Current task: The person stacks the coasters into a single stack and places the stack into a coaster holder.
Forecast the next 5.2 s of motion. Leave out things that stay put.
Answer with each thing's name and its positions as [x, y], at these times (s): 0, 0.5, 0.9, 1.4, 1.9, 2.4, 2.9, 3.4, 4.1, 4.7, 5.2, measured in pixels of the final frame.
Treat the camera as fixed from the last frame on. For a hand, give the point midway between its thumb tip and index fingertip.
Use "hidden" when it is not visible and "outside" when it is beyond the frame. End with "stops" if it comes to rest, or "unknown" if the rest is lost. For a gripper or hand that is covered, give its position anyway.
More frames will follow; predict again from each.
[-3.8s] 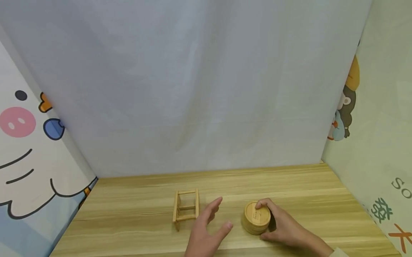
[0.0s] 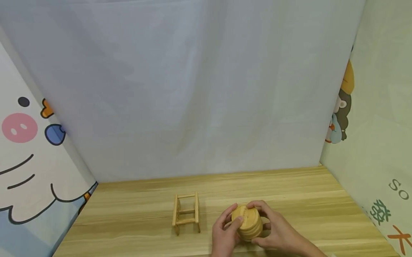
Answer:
round bamboo coaster: [245, 217] [240, 213] [237, 208] [236, 206] [235, 208] [232, 210] [227, 209] [217, 204] [203, 204] [194, 204] [187, 203]
stack of round bamboo coasters: [248, 222] [244, 219] [244, 212] [244, 211] [244, 212] [242, 214] [236, 212] [227, 206] [213, 205] [203, 204] [197, 203]
left hand: [235, 204] [231, 201] [227, 197] [226, 196] [226, 197] [226, 200] [220, 196] [211, 191] [199, 192] [191, 193] [185, 192]
right hand: [243, 217] [241, 210] [242, 205] [237, 204] [236, 204] [233, 205] [227, 203] [217, 198] [202, 198] [194, 197] [187, 196]

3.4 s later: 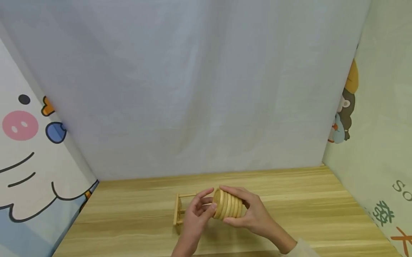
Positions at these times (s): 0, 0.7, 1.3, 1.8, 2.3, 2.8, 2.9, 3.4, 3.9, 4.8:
round bamboo coaster: [218, 204] [204, 204] [195, 204] [188, 202] [182, 201] [177, 200] [176, 201] [174, 201] [174, 201] [175, 205]
stack of round bamboo coasters: [229, 206] [214, 205] [204, 204] [198, 202] [191, 201] [186, 200] [185, 201] [183, 201] [183, 201] [183, 205]
left hand: [212, 191] [200, 191] [192, 193] [186, 191] [181, 191] [177, 192] [177, 192] [175, 193] stops
right hand: [218, 198] [203, 198] [195, 197] [188, 196] [183, 195] [179, 194] [178, 194] [176, 194] [175, 195] [177, 199]

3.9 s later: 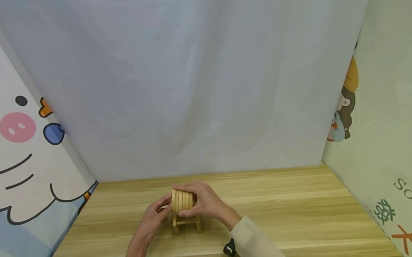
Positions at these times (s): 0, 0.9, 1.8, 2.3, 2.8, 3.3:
round bamboo coaster: [174, 202] [175, 206] stops
stack of round bamboo coasters: [183, 202] [183, 206] stops
right hand: [175, 196] [176, 200] [177, 205] [177, 205] [178, 203] [184, 199]

